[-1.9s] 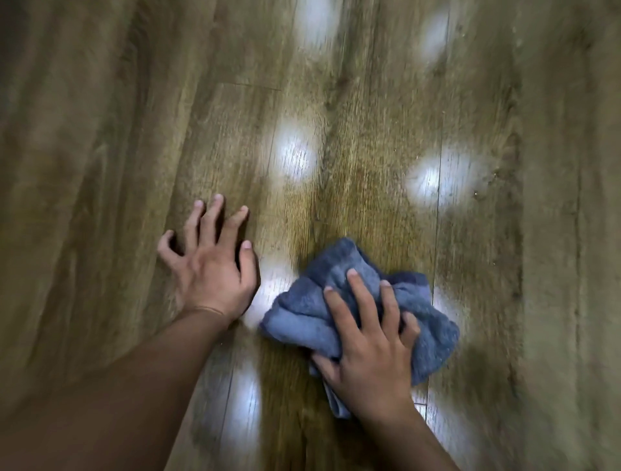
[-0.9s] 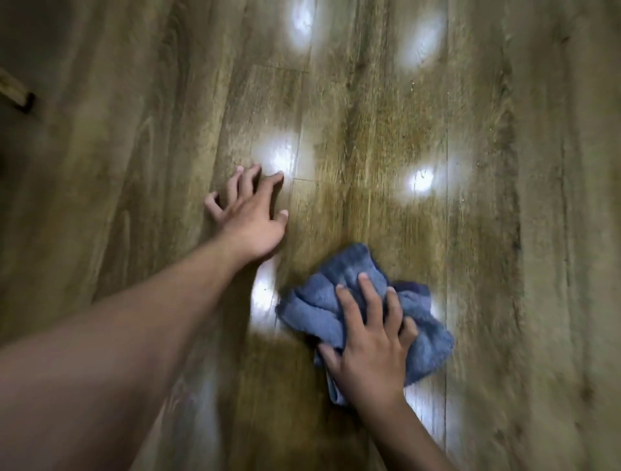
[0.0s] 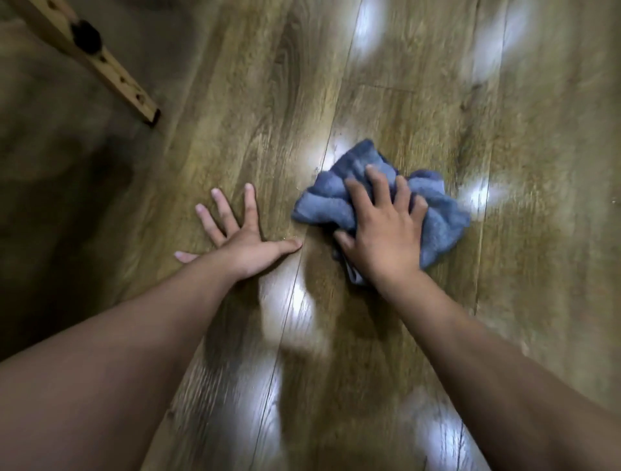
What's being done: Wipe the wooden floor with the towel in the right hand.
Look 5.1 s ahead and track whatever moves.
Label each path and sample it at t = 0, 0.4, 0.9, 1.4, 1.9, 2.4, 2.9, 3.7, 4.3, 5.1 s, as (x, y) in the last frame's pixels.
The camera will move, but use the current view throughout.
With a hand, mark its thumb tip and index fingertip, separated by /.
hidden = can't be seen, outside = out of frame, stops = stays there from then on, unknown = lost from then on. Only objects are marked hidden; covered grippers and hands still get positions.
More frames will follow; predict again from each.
blue towel: (381, 208) (392, 300) (311, 168) (286, 221) (272, 186) (271, 189) (425, 312) outside (586, 319) outside
left hand: (304, 233)/(251, 183) (190, 223)/(183, 203) (193, 225)/(186, 205) (169, 249)/(181, 223) (179, 240)/(183, 213) (182, 240)/(185, 211) (324, 227)/(329, 198) (548, 246)/(471, 156) (568, 248)/(481, 159) (577, 246)/(487, 156)
right hand: (339, 235)/(356, 186) (343, 324)/(364, 276) (267, 184)/(285, 146) (250, 263)/(257, 213) (235, 214)/(245, 172) (241, 225)/(248, 176) (384, 330)/(400, 283) (594, 187)/outside (521, 326)/(567, 286) outside

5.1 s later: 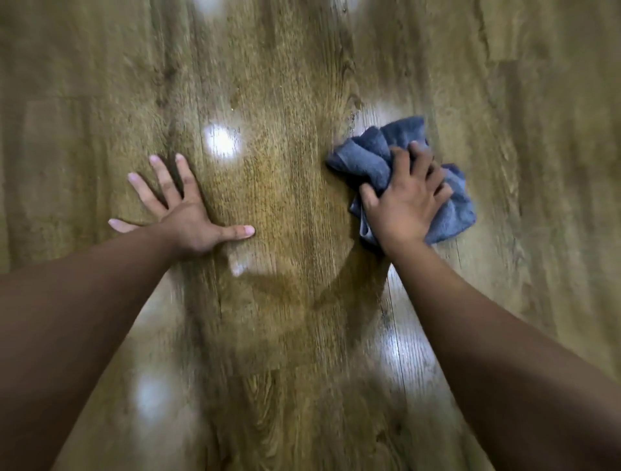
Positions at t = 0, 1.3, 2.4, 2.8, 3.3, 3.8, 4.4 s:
blue towel: (404, 181) (504, 227) outside (519, 369) (589, 281) (551, 337) outside
left hand: (265, 233)/(186, 156) (381, 269)/(344, 191) (503, 311)/(494, 224) (486, 300)/(489, 225) (475, 270)/(499, 225) (477, 273)/(486, 226) (556, 388)/(555, 306)
right hand: (364, 189)/(394, 156) (459, 232)/(496, 206) (604, 307)/outside (467, 377)/(499, 339) (556, 277)/(589, 250) (504, 333)/(547, 307) outside

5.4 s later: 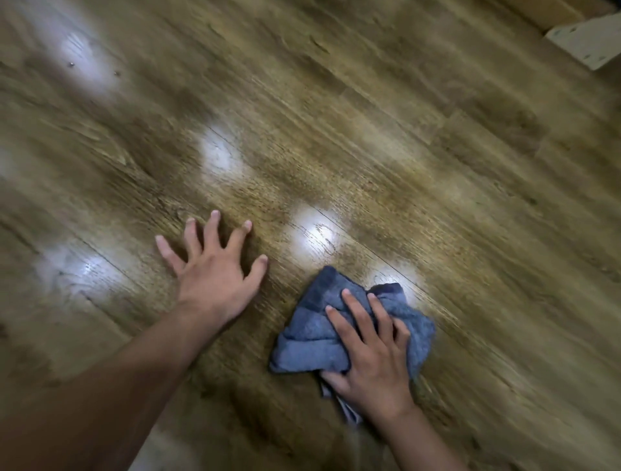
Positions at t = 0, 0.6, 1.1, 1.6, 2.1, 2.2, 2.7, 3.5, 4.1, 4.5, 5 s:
blue towel: (353, 331) (369, 179) (227, 229) (226, 237) (222, 234) (218, 235) (17, 235) (73, 303) (12, 316) outside outside
left hand: (266, 256)/(249, 223) (106, 242)/(90, 230) (87, 250)/(88, 233) (24, 292)/(39, 246) outside outside outside outside outside outside outside
right hand: (319, 372)/(330, 308) (338, 191)/(357, 156) (186, 263)/(199, 211) (186, 270)/(197, 221) (190, 270)/(198, 222) (185, 270)/(195, 221) outside (39, 366)/(28, 302) outside outside outside

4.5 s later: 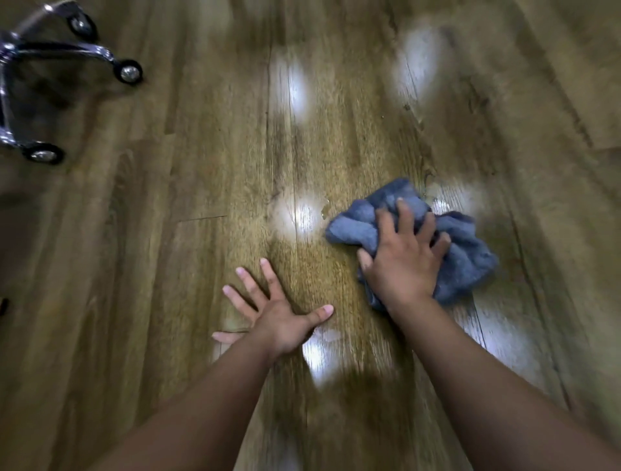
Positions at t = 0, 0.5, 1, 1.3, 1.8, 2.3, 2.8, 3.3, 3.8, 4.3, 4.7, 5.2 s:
blue towel: (411, 243) (400, 294) (346, 199) (311, 150) (327, 206) (327, 225) (315, 174) (434, 294) (454, 129) (446, 122) (446, 181) (446, 174)
left hand: (341, 306)/(264, 259) (247, 210)/(237, 198) (244, 209)/(231, 197) (244, 211)/(230, 197) (235, 215)/(234, 207) (233, 219)/(237, 210) (241, 221)/(240, 206) (347, 167)/(344, 155) (352, 172)/(345, 156) (353, 171)/(345, 154) (355, 161)/(345, 140) (347, 112)/(294, 89)
right hand: (358, 260)/(379, 217) (354, 312)/(376, 267) (301, 206)/(320, 171) (277, 164)/(289, 133) (291, 230)/(306, 187) (289, 244)/(307, 207) (285, 199)/(299, 161) (390, 313)/(416, 270) (412, 131)/(437, 109) (407, 136)/(429, 104) (403, 197)/(429, 162) (397, 185)/(420, 153)

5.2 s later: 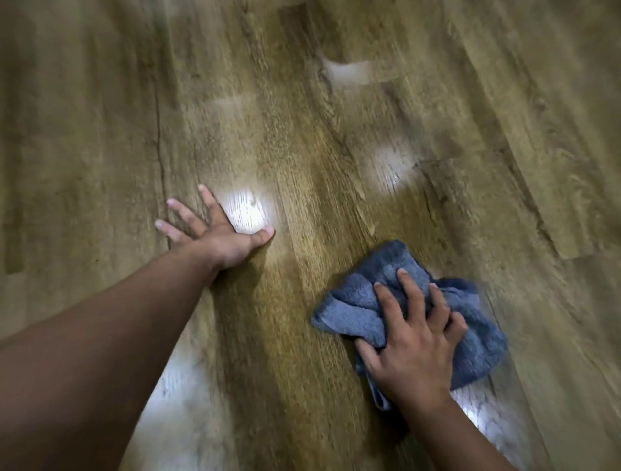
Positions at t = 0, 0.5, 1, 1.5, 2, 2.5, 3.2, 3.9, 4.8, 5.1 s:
blue towel: (410, 320) (318, 176) (359, 253) (334, 147) (443, 353) (486, 224) (455, 157) (451, 199) (476, 258) (564, 356)
left hand: (278, 225)/(201, 186) (278, 228)/(208, 189) (281, 226)/(205, 178) (279, 225)/(198, 179) (328, 222)/(292, 172) (406, 194)/(353, 128) (402, 197)/(354, 125) (314, 162)/(303, 145) (372, 158)/(360, 148) (476, 178)/(468, 161)
right hand: (353, 332)/(377, 280) (277, 196)/(293, 153) (315, 282)/(334, 230) (293, 157)/(311, 117) (390, 370)/(418, 317) (439, 223)/(471, 195) (411, 176)/(438, 138) (402, 212)/(428, 175) (430, 279)/(460, 238) (505, 362)/(542, 320)

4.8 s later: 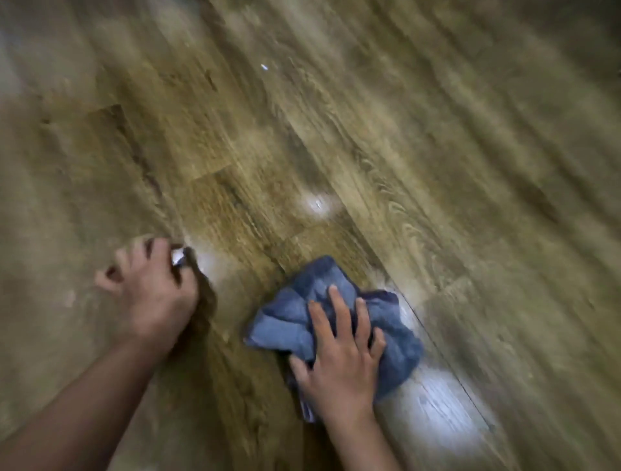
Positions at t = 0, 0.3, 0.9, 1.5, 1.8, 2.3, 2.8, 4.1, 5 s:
blue towel: (335, 332) (430, 410) (394, 160) (410, 346) (397, 353) (328, 130) (345, 228) (486, 275) (552, 251)
left hand: (204, 262)/(195, 250) (322, 248)/(313, 230) (324, 247)/(316, 229) (316, 253)/(316, 228) (259, 214)/(242, 195) (258, 216)/(240, 198) (255, 216)/(237, 201) (406, 263)/(400, 246) (457, 270)/(459, 246)
right hand: (296, 370)/(318, 314) (382, 436)/(408, 375) (361, 162)/(383, 142) (358, 369)/(388, 318) (345, 365)/(371, 313) (294, 132)/(319, 110) (314, 256)/(337, 216) (447, 279)/(474, 248) (521, 237)/(550, 223)

